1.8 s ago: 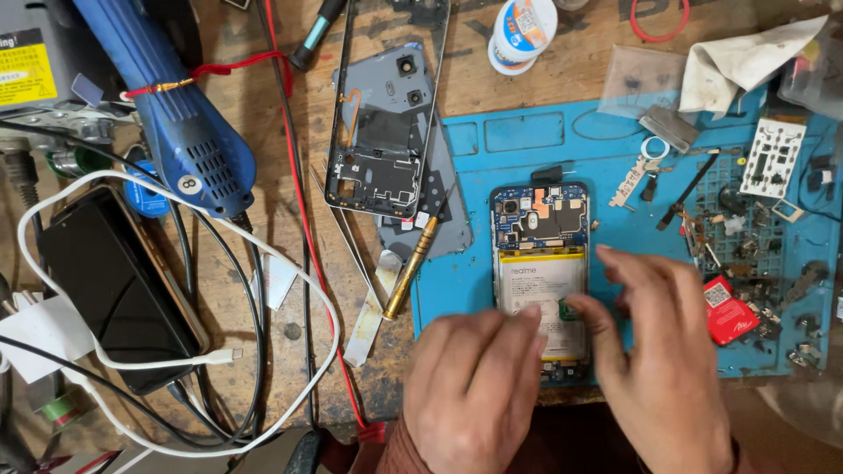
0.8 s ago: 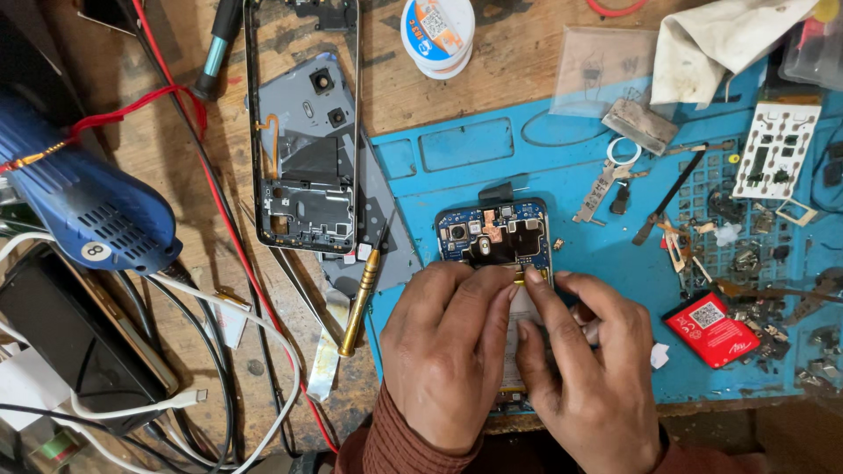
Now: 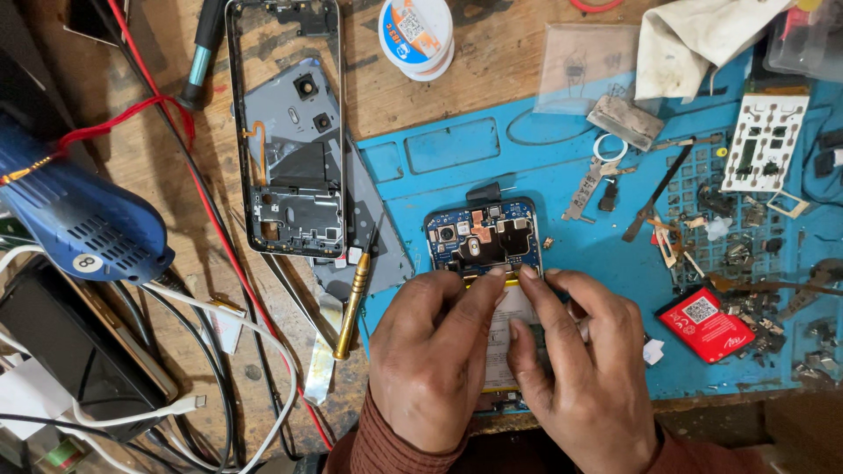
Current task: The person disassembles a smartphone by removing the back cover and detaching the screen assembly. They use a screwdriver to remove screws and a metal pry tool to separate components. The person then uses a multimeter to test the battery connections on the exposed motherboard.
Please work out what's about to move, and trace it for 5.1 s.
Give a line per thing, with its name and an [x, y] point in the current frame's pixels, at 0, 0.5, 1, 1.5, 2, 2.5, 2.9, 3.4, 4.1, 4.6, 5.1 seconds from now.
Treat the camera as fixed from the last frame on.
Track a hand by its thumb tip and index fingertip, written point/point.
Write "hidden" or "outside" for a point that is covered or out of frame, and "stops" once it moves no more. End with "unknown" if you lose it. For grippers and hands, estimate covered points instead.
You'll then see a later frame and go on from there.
left hand: [484, 312]/[493, 269] [476, 323]/[492, 272] [479, 321]/[492, 274] [489, 288]/[483, 274] [491, 292]/[490, 271] [480, 307]/[459, 276] [464, 301]/[455, 275] [461, 295]/[456, 274] [462, 288]/[453, 276] [452, 311]/[457, 270] [455, 320]/[457, 282]
right hand: [518, 325]/[528, 272] [518, 325]/[528, 274] [516, 323]/[527, 275] [516, 324]/[524, 276] [518, 324]/[526, 273] [516, 330]/[514, 277] [519, 333]/[500, 287] [519, 336]/[499, 285] [518, 335]/[498, 283] [519, 328]/[500, 282] [519, 329]/[506, 282]

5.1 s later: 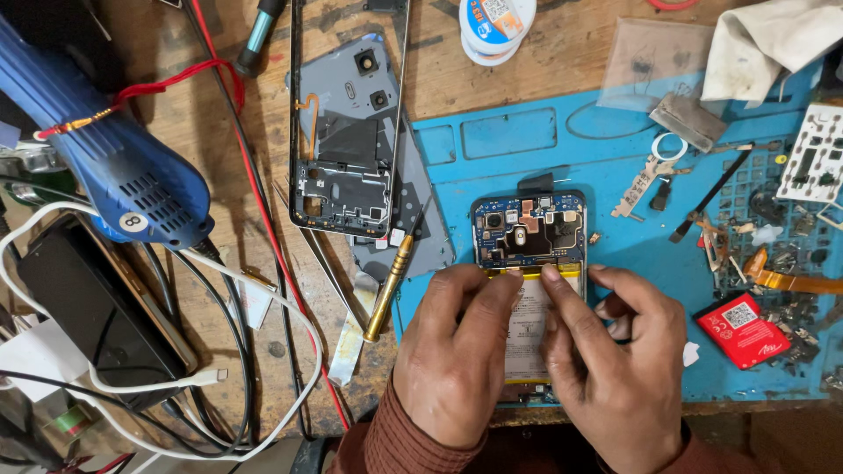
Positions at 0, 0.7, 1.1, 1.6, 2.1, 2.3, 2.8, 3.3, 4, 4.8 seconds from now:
left hand: [502, 307]/[511, 268] [437, 400]/[435, 376] outside/[566, 399] outside/[617, 377] outside/[628, 470] [246, 441]/[222, 431] [362, 428]/[316, 416] [375, 356]/[375, 347] outside/[308, 467] outside
right hand: [556, 323]/[551, 275] [599, 300]/[609, 278] [659, 472]/[643, 387] outside/[582, 383] outside/[691, 387] [668, 436]/[646, 364] [627, 378]/[608, 347] outside/[508, 437] outside outside

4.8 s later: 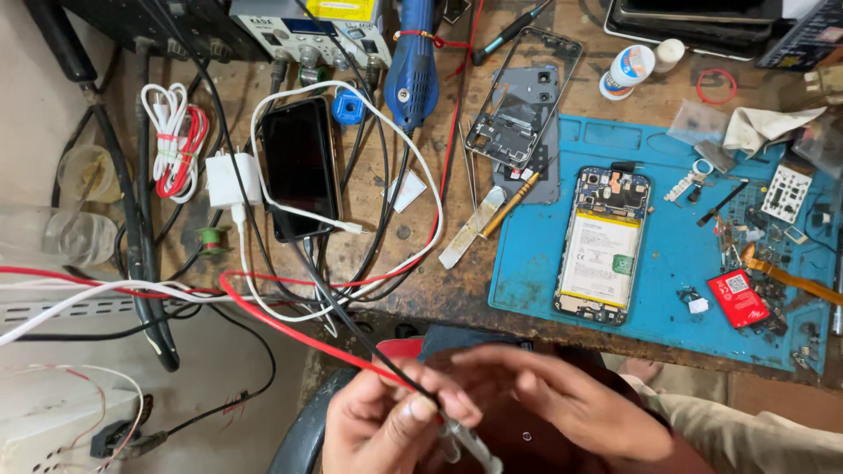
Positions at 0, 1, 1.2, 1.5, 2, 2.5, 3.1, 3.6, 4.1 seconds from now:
red-tipped grey multimeter probe: [449, 442] [534, 362] [534, 367] [517, 360] [487, 349] [518, 301] [545, 301] [530, 328] [490, 313]
black-tipped grey multimeter probe: [477, 450] [522, 313] [523, 322] [525, 316] [549, 311] [568, 331] [588, 290] [609, 260] [754, 179]
left hand: [423, 407]/[436, 384] [457, 262]/[457, 232] [471, 309]/[436, 259] [512, 416]/[490, 365] [478, 353]/[489, 338] [544, 365]/[519, 328] [550, 324]/[551, 310] [559, 354]/[535, 360] [532, 304]/[516, 289]
right hand: [517, 381]/[459, 364] [557, 360]/[533, 327] [554, 371]/[527, 364] [535, 378]/[514, 360] [554, 378]/[539, 327] [625, 383]/[579, 355] [617, 311]/[635, 299] [626, 271]/[636, 248] [688, 198]/[687, 185]

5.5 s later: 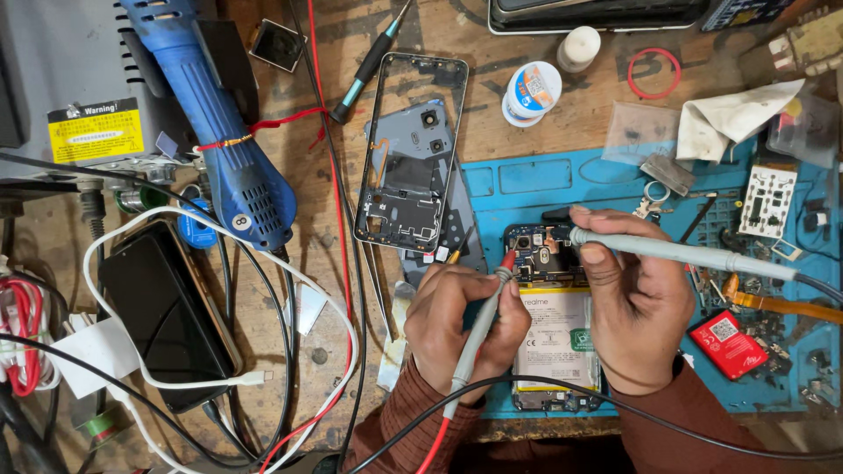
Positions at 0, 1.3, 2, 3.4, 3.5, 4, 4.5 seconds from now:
red-tipped grey multimeter probe: [478, 329] [477, 346] [472, 374] stops
left hand: [512, 286]/[487, 288] [507, 295]/[485, 301] [511, 324]/[485, 326] stops

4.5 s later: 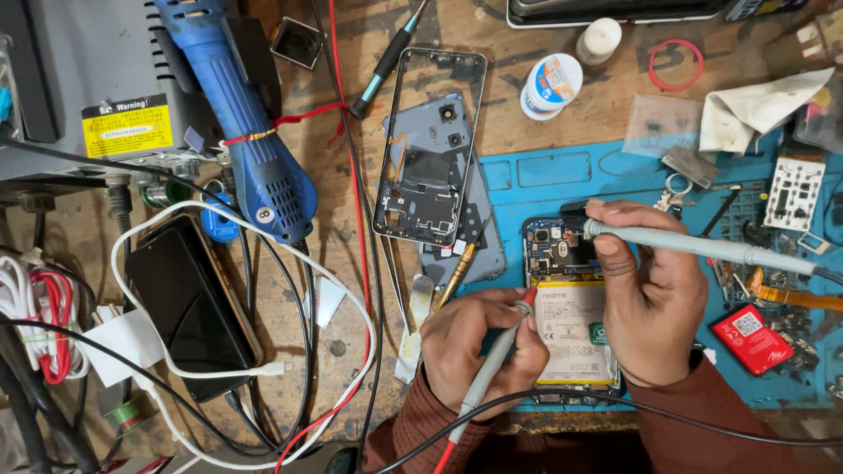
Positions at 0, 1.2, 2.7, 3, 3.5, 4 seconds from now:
red-tipped grey multimeter probe: [491, 363] [520, 369] stops
black-tipped grey multimeter probe: [682, 244] [735, 236] [740, 240] [745, 243] [743, 241] [752, 240]
left hand: [530, 321]/[502, 322] [557, 326]/[528, 328] stops
right hand: [601, 237]/[609, 221] [645, 235]/[646, 229] [680, 234]/[679, 227] stops

